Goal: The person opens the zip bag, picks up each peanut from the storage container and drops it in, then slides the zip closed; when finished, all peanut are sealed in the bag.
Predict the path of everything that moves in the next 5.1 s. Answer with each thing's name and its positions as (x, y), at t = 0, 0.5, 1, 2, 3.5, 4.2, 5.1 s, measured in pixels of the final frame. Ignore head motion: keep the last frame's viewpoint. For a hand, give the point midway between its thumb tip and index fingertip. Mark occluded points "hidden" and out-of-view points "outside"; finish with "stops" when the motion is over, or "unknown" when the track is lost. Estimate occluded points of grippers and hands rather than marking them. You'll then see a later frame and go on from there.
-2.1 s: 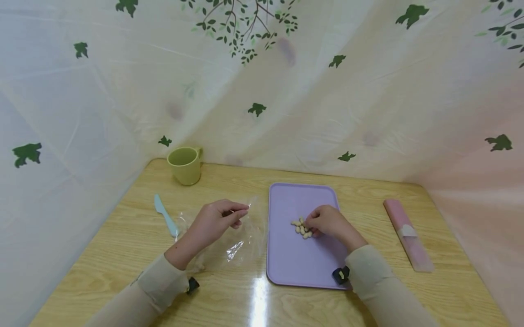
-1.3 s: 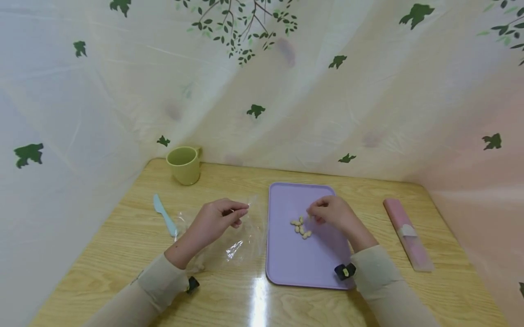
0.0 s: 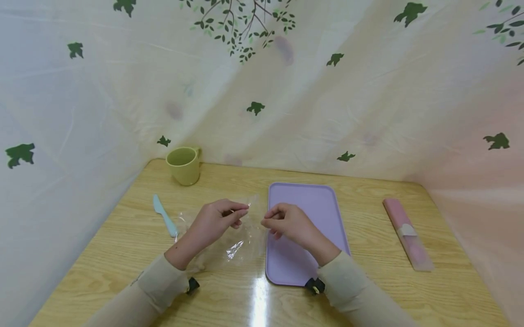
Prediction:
peanut in shell: hidden hidden hidden (301, 218) (300, 211) (276, 218) hidden
right hand: (265, 222) (273, 216) (291, 207) (302, 217) (301, 207) (276, 214) (274, 213)

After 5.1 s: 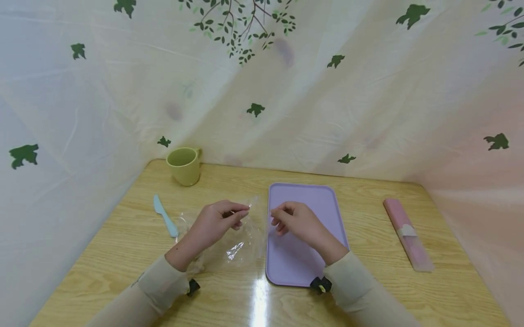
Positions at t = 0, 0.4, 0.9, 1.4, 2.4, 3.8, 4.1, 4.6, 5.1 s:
peanut in shell: (294, 223) (294, 223) (294, 223) (294, 223) (293, 225) (291, 214) (284, 213) (268, 218) (264, 227)
right hand: (273, 215) (287, 208) (300, 207) (298, 214) (295, 224) (292, 213) (285, 212) (270, 219) (265, 224)

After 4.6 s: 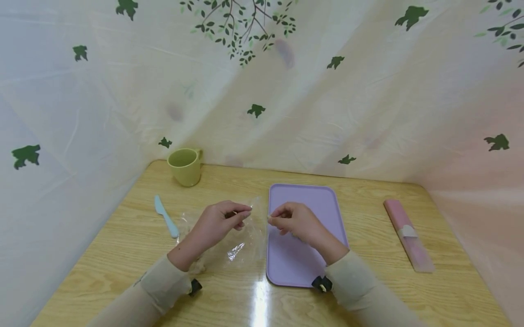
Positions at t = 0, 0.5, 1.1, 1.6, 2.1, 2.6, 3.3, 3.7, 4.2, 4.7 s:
peanut in shell: (307, 237) (307, 237) (307, 237) (307, 237) (307, 237) (307, 237) (306, 242) (304, 243) (304, 243) (300, 226)
right hand: (271, 219) (266, 225) (272, 220) (289, 212) (305, 216) (310, 231) (308, 240) (306, 241) (306, 239) (301, 223)

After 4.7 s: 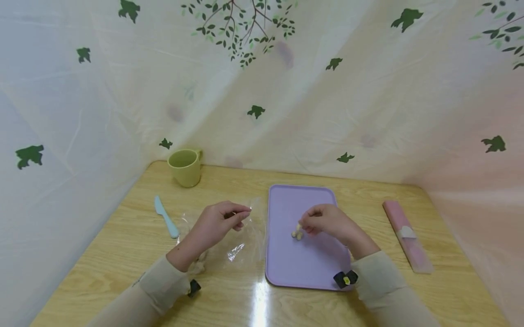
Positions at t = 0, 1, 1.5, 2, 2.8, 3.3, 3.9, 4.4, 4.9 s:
peanut in shell: (300, 226) (267, 225) hidden hidden hidden hidden hidden hidden hidden
peanut in shell: (300, 236) (300, 236) (300, 236) (300, 236) (300, 236) (299, 237) (297, 237) (298, 237) (297, 226)
right hand: (301, 222) (269, 222) (274, 221) (291, 212) (305, 230) (301, 235) (299, 236) (300, 235) (298, 224)

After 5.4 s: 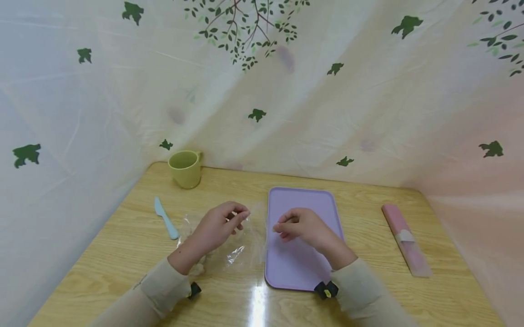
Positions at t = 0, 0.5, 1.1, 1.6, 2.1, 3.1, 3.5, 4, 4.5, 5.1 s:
peanut in shell: (293, 236) (293, 236) (293, 236) (293, 236) (292, 236) (288, 225) (277, 219) (268, 226) hidden hidden
left hand: (249, 214) (249, 214) (249, 214) (249, 214) (249, 215) (249, 214) (250, 213) (250, 214) (249, 213) (242, 202)
right hand: (278, 227) (270, 230) (281, 216) (294, 217) (294, 233) (290, 225) (277, 219) (268, 228) (271, 222) (278, 219)

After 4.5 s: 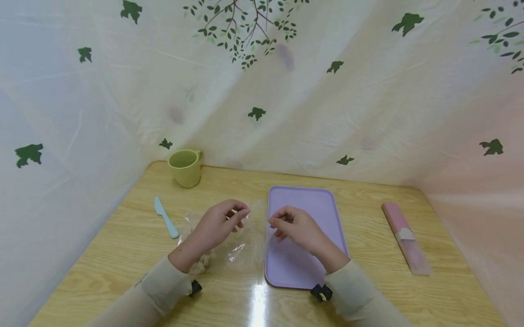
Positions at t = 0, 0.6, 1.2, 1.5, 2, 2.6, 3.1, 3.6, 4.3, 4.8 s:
clear zip bag: (227, 240) (229, 233) (235, 224) (235, 223) (237, 220) (237, 226) (238, 228) (238, 233) (236, 234) (235, 238)
left hand: (249, 212) (242, 201) (234, 191) (230, 189) (225, 192) (215, 177) (215, 186) (214, 190) (210, 195) (223, 203)
right hand: (271, 221) (278, 218) (258, 235) (261, 232) (268, 224) (263, 230) (276, 222) (287, 219) (287, 225) (273, 226)

